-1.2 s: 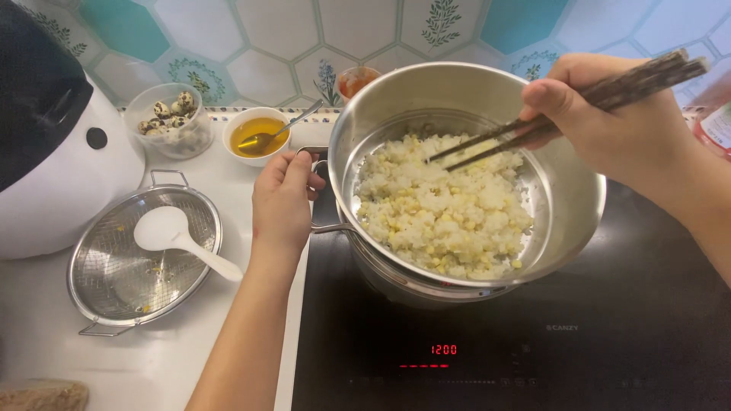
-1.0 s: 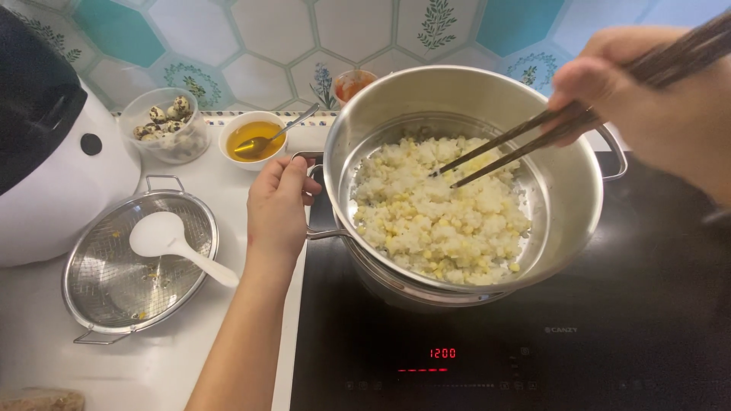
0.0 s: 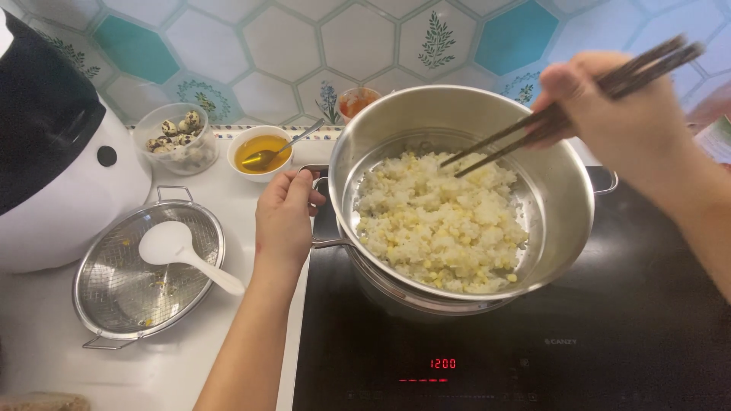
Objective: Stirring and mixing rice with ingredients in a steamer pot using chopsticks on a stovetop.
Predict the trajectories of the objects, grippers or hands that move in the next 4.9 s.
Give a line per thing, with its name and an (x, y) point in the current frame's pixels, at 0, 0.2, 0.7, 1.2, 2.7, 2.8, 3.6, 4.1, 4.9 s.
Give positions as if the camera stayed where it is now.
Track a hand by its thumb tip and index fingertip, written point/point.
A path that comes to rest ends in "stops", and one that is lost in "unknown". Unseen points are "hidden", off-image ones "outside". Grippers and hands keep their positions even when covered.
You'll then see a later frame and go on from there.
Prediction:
pair of dark wooden chopsticks: (577, 107) (575, 133) (561, 154) (626, 90) (653, 77) (662, 64) (587, 107) (590, 91) (661, 93)
right hand: (567, 64)/(555, 93) (543, 105)/(534, 135) (530, 139)/(523, 151) (611, 31)/(594, 88) (622, 41)/(607, 79) (631, 26)/(624, 63) (564, 74)/(550, 102) (564, 64)/(549, 88) (660, 52)/(634, 80)

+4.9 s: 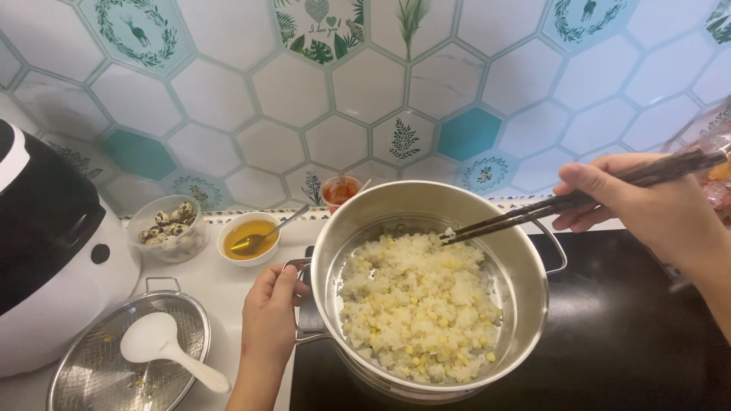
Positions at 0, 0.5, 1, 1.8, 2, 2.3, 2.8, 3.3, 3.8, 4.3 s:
pair of dark wooden chopsticks: (585, 198) (563, 196) (507, 214) (550, 176) (511, 219) (544, 189) (567, 201) (563, 217) (556, 217) (493, 225)
left hand: (291, 270)/(304, 269) (289, 268)/(301, 270) (290, 269)/(304, 269) (292, 271)/(305, 271) (289, 270)/(302, 271) (287, 270)/(302, 273) (290, 272)/(302, 274) (290, 275)/(300, 275) (292, 273)/(301, 273) (448, 247)/(441, 202)
right hand: (576, 168)/(564, 184) (544, 182)/(535, 188) (492, 196)/(492, 211) (520, 156)/(524, 178) (482, 196)/(489, 220) (508, 173)/(506, 194) (548, 168)/(537, 186) (570, 183)/(553, 201) (561, 185)/(552, 202) (464, 219)/(470, 218)

